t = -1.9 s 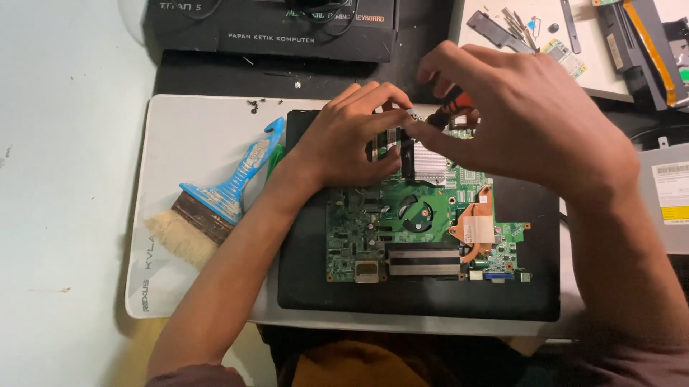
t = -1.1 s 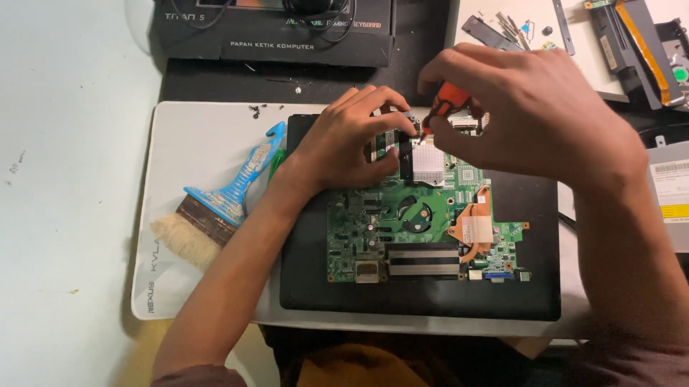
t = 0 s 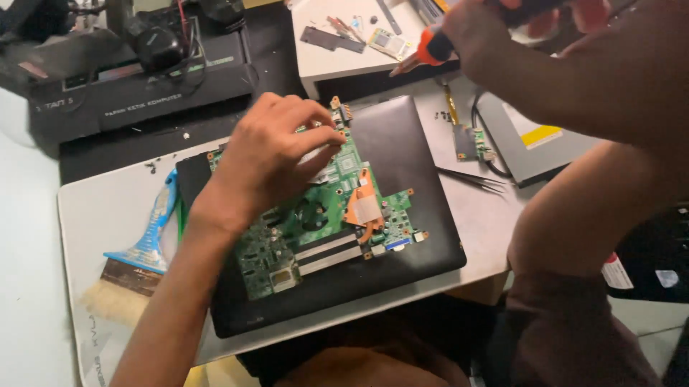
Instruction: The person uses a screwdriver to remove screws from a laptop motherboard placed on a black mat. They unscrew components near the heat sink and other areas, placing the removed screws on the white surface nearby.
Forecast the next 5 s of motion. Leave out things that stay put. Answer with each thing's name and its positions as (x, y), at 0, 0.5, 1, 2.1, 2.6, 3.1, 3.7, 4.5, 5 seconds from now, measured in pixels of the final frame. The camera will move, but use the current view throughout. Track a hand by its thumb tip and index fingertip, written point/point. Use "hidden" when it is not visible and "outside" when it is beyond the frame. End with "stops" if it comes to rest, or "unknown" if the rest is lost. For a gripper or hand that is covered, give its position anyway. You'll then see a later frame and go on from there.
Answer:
orange and black screwdriver: hidden hidden (404, 71) (312, 155) (320, 172) (323, 169) (327, 165) (317, 169) (320, 164)
left hand: (341, 141)/(339, 144) (435, 123)/(441, 114) (266, 139)/(270, 138) (301, 192)/(306, 165) stops

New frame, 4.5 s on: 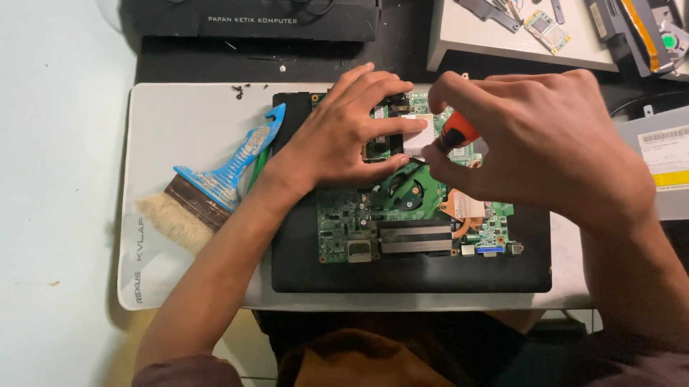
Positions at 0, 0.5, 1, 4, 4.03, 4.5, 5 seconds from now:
orange and black screwdriver: (454, 133) (460, 129) (459, 123) hidden hidden hidden (657, 33)
left hand: (408, 157)/(424, 126) (409, 156)/(423, 127) (409, 156)/(424, 127) (511, 107)/(539, 91) (494, 99)/(521, 82) (359, 61)/(358, 74) (359, 72)/(358, 84)
right hand: (425, 152)/(462, 112) (445, 145)/(461, 118) (441, 127)/(458, 106) unknown

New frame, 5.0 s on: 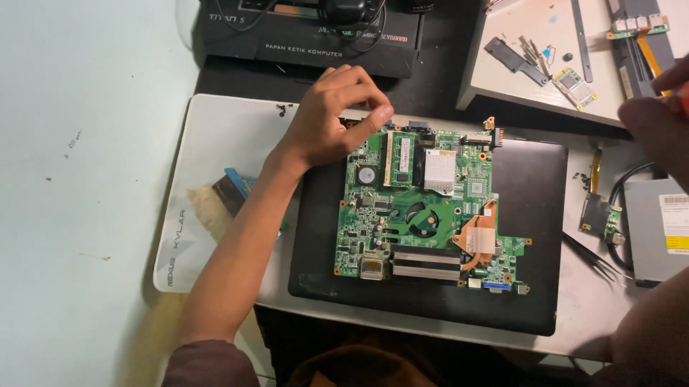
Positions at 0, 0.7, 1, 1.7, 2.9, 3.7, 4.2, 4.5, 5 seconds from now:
orange and black screwdriver: (678, 102) (444, 177) (427, 193) (416, 213) (426, 168) (462, 153) (603, 75) (615, 78) (557, 96)
green RAM stick: (404, 158) (404, 158) (404, 158) (404, 158) (402, 155) (436, 150) (576, 72) stops
left hand: (387, 111)/(385, 120) (402, 132)/(399, 121) (408, 126)/(386, 127) (405, 125)/(385, 127) (393, 112)/(387, 137) (389, 127)/(401, 124) (388, 124)/(400, 124) (387, 116)/(401, 120) (370, 96)/(381, 100)
right hand: (620, 113)/(638, 86) (428, 195)/(417, 177) (410, 203)/(411, 186) (421, 216)/(420, 193) (404, 188)/(396, 124) (441, 187)/(424, 115) (572, 106)/(589, 44) (568, 104)/(596, 33) (522, 122)/(526, 77)

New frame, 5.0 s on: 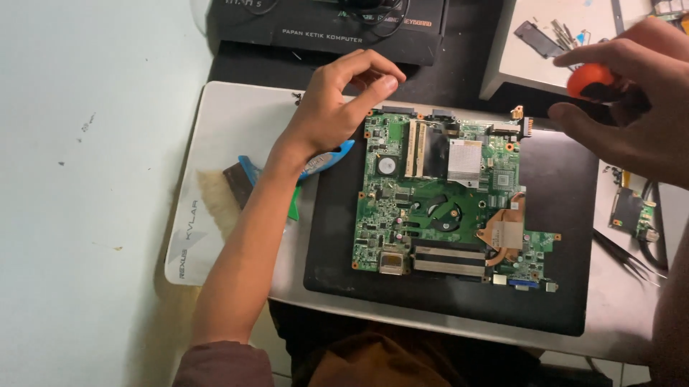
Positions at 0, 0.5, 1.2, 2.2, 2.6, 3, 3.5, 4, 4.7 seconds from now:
orange and black screwdriver: (593, 84) (544, 91) (483, 174) (495, 177) outside outside (609, 50) (546, 84) (629, 58)
silver finned heat sink with black flap: (464, 161) (464, 161) (464, 161) (462, 162) (597, 88) (616, 43) (538, 54) (517, 62) (522, 58)
left hand: (393, 83)/(404, 87) (445, 179)/(449, 129) (435, 180)/(448, 129) (434, 185)/(449, 140) (438, 185)/(451, 133) stops
right hand: (553, 112)/(559, 63) (517, 102)/(520, 94) (472, 180)/(485, 184) (476, 190)/(491, 179) (632, 88)/(631, 83) (657, 40)/(656, 44) (556, 56)/(555, 64) (526, 84)/(531, 79) (580, 59)/(579, 38)

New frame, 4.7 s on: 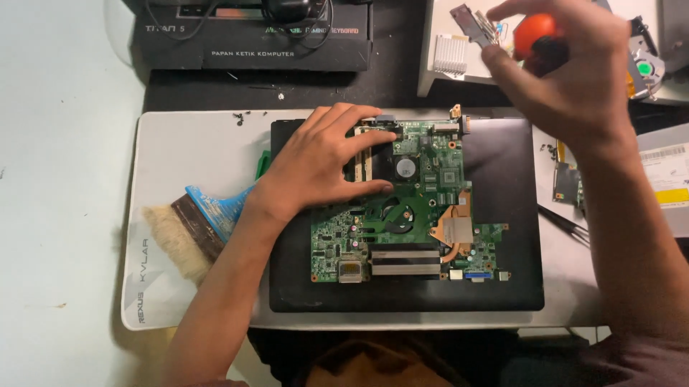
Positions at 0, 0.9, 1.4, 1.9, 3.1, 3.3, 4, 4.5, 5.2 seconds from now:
orange and black screwdriver: (539, 43) (522, 148) (522, 156) (501, 194) (512, 175) (506, 175) (505, 176) (483, 177) (494, 177)
left hand: (390, 186)/(392, 136) (435, 232)/(460, 190) (433, 228)/(458, 194) (433, 232)/(454, 197) (462, 197)/(468, 191) (460, 195)/(468, 190) (462, 199)/(466, 191) (442, 179)/(461, 185) (442, 183)/(462, 191)
right hand: (497, 48)/(493, 29) (517, 149)/(517, 144) (512, 160)/(515, 150) (486, 210)/(509, 203) (500, 176)/(511, 169) (493, 176)/(504, 169) (489, 171)/(548, 193) (478, 185)/(548, 192) (478, 189)/(540, 196)

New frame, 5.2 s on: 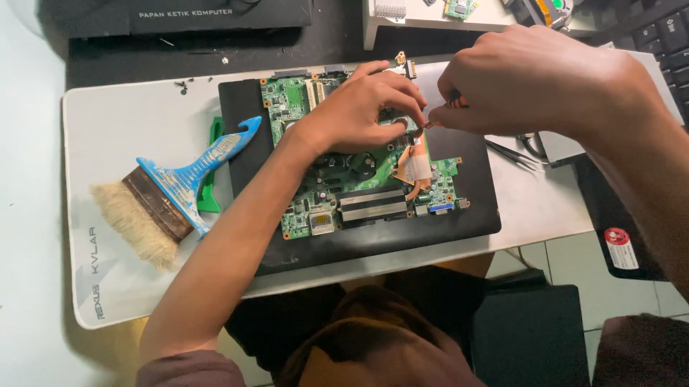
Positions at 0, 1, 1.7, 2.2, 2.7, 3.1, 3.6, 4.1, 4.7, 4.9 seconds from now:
orange and black screwdriver: (448, 106) (455, 101) (452, 105) (459, 96) (459, 102) (459, 92) (458, 91) (455, 93) (451, 90) (448, 97)
right hand: (435, 120)/(489, 117) (450, 119)/(443, 85) (434, 125)/(435, 94) (430, 108)/(451, 85) (435, 125)/(445, 95) (428, 103)/(446, 84) (432, 106)/(439, 76) (431, 122)/(441, 80) (426, 102)/(449, 80) (441, 101)/(448, 84)

